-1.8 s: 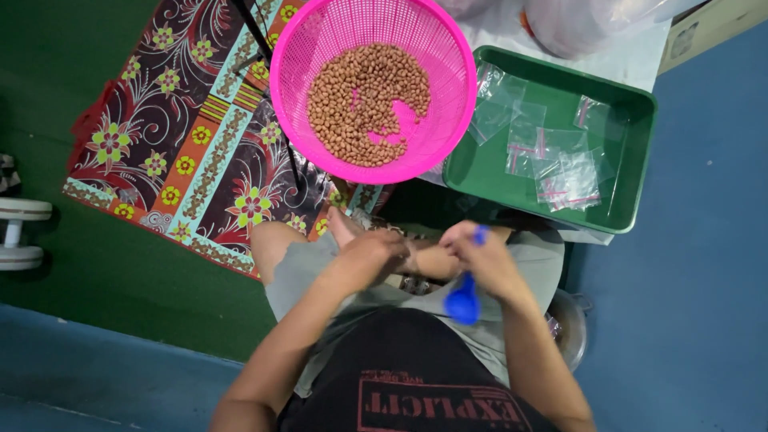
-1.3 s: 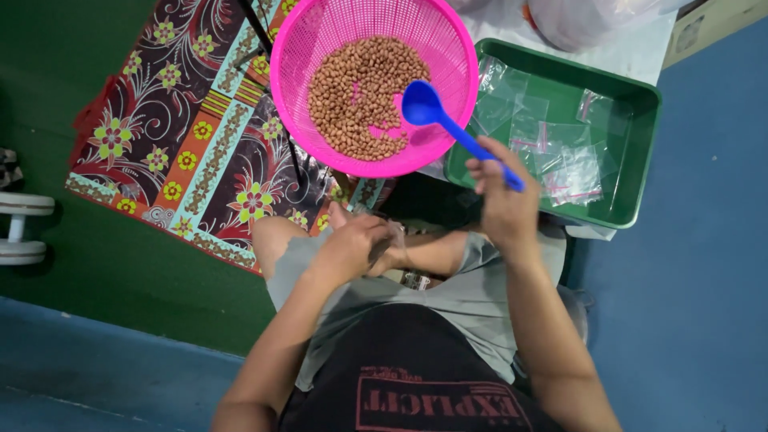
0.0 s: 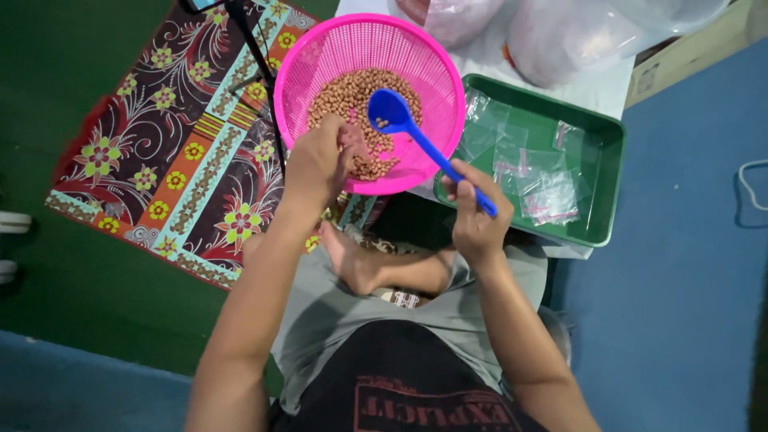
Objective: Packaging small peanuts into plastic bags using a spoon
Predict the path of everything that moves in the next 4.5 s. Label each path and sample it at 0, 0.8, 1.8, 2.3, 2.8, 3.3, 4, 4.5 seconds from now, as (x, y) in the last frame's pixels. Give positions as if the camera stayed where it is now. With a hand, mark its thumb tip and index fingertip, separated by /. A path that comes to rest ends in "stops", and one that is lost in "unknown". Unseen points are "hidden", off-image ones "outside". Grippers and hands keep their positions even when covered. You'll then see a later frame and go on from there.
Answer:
blue plastic spoon: (430, 149) (501, 260) (446, 266) (463, 269) (497, 258) outside (554, 218) (563, 211)
small clear zip bag: (354, 146) (357, 199) (406, 256) (401, 263) (463, 229) hidden hidden hidden
small clear zip bag: (510, 142) (510, 142) (510, 142) (510, 142) (510, 142) (510, 142) (510, 142) (510, 159)
left hand: (354, 147)/(343, 129) (373, 201)/(367, 197) (403, 256)/(406, 249) (404, 268)/(395, 264) (387, 272)/(388, 243) (364, 293)/(362, 265) (360, 270)/(362, 263) (362, 271)/(365, 259)
right hand: (460, 181)/(448, 165) (500, 275)/(488, 256) (417, 259)/(415, 253) (415, 265)/(415, 267) (502, 211)/(508, 216) outside (503, 191)/(507, 182) (514, 179)/(514, 173)

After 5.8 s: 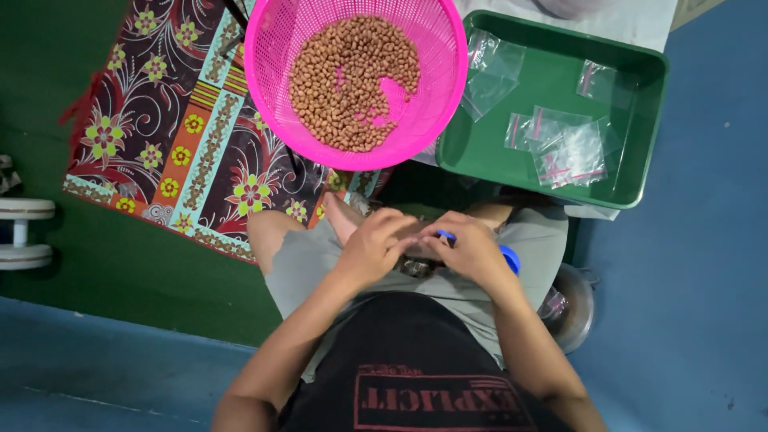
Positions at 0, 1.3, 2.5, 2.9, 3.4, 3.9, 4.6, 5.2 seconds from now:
blue plastic spoon: (478, 247) (471, 253) (387, 127) (404, 114) (417, 101) (375, 138) (448, 226) (437, 239)
small clear zip bag: (414, 235) (414, 236) (292, 161) (293, 125) (318, 128) (314, 120) (357, 245) (371, 253)
left hand: (414, 242)/(411, 225) (402, 247)/(411, 235) (287, 177)/(279, 176) (285, 144)/(277, 144) (328, 124)/(323, 114) (339, 119)/(321, 101) (387, 224)/(384, 217) (394, 229)/(394, 230)
right hand: (428, 243)/(427, 235) (421, 244)/(430, 244) (400, 152)/(396, 134) (433, 136)/(424, 124) (452, 133)/(447, 118) (407, 186)/(406, 164) (403, 227)/(411, 196) (404, 235)/(405, 233)

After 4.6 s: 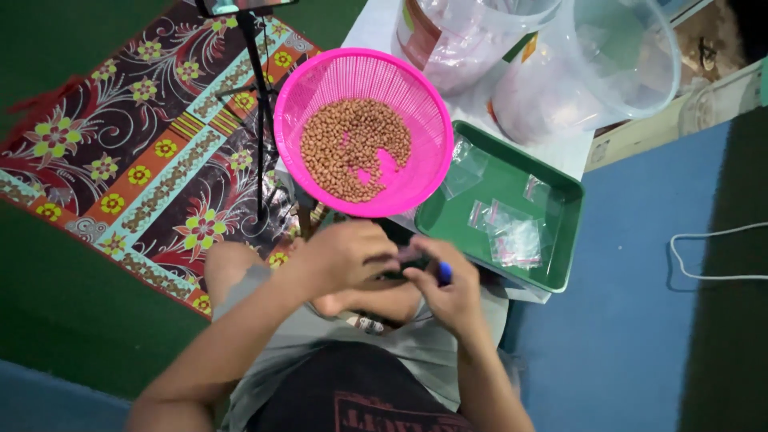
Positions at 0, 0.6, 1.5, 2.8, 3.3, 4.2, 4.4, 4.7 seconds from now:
blue plastic spoon: (443, 272) (424, 287) (444, 277) (521, 241) (515, 240) (441, 287) (441, 288) (453, 294)
small clear zip bag: (406, 256) (388, 276) (402, 287) hidden hidden hidden hidden hidden
small clear zip bag: (461, 178) (461, 178) (461, 178) (461, 178) (463, 193) (419, 284) (422, 282) (435, 291)
left hand: (393, 262)/(390, 256) (386, 273)/(385, 274) (399, 287)/(396, 285) (345, 287)/(350, 278) (350, 283)/(344, 281) (400, 286)/(406, 281) (398, 283)/(397, 278) (403, 289)/(406, 283)
right hand: (405, 267)/(417, 242) (396, 278)/(396, 277) (412, 289)/(412, 286) (460, 207)/(471, 188) (465, 213)/(472, 213) (417, 293)/(421, 277) (422, 292)/(422, 285) (425, 299)/(433, 293)

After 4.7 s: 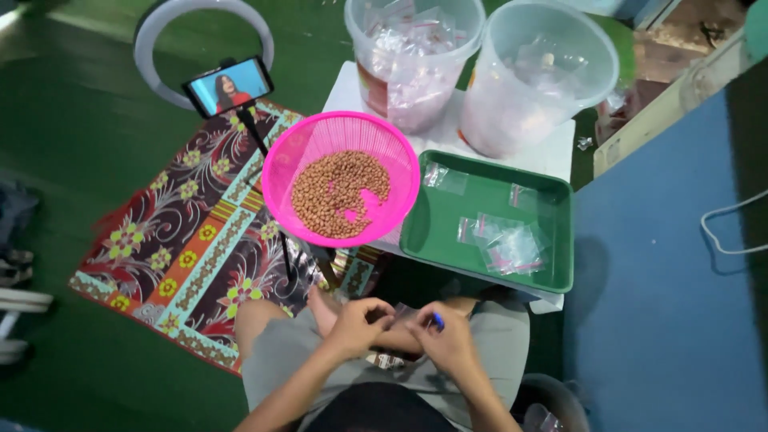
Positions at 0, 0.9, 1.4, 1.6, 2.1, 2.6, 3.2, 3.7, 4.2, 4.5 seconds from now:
blue plastic spoon: (438, 320) (449, 345) (448, 346) (442, 347) (421, 205) (370, 212) (391, 207) (353, 207) (382, 213) (375, 220)
small clear zip bag: (404, 317) (408, 315) (397, 331) (376, 316) (304, 249) (290, 196) (304, 197) (310, 199) (307, 198) (301, 192)
left hand: (389, 323)/(392, 316) (397, 320)/(394, 317) (371, 354)/(392, 340) (366, 343)/(369, 339) (319, 276)/(322, 266) (294, 213)/(294, 204) (311, 204)/(312, 202) (323, 204)/(313, 194) (315, 204)/(312, 195) (308, 200)/(305, 192)
right hand: (412, 329)/(417, 322) (410, 323)/(418, 330) (409, 342)/(413, 342) (412, 324)/(408, 326) (454, 208)/(445, 200) (390, 215)/(386, 211) (423, 214)/(413, 209) (378, 247)/(373, 228) (398, 233)/(395, 222) (395, 237)/(390, 228)

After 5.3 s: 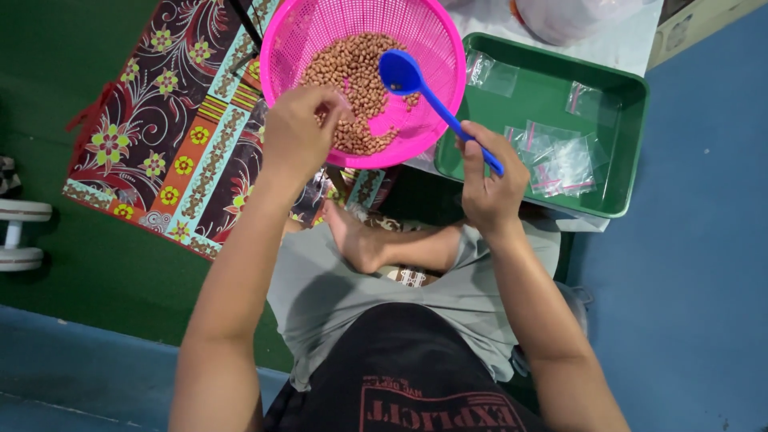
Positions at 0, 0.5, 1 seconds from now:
blue plastic spoon: (440, 110) (413, 125) (550, 132)
small clear zip bag: (340, 108) (351, 113) (355, 118)
left hand: (340, 109)/(343, 109) (354, 118)/(344, 104) (358, 125)/(355, 121)
right hand: (469, 140)/(463, 125) (443, 167)/(438, 148) (583, 269)/(579, 218)

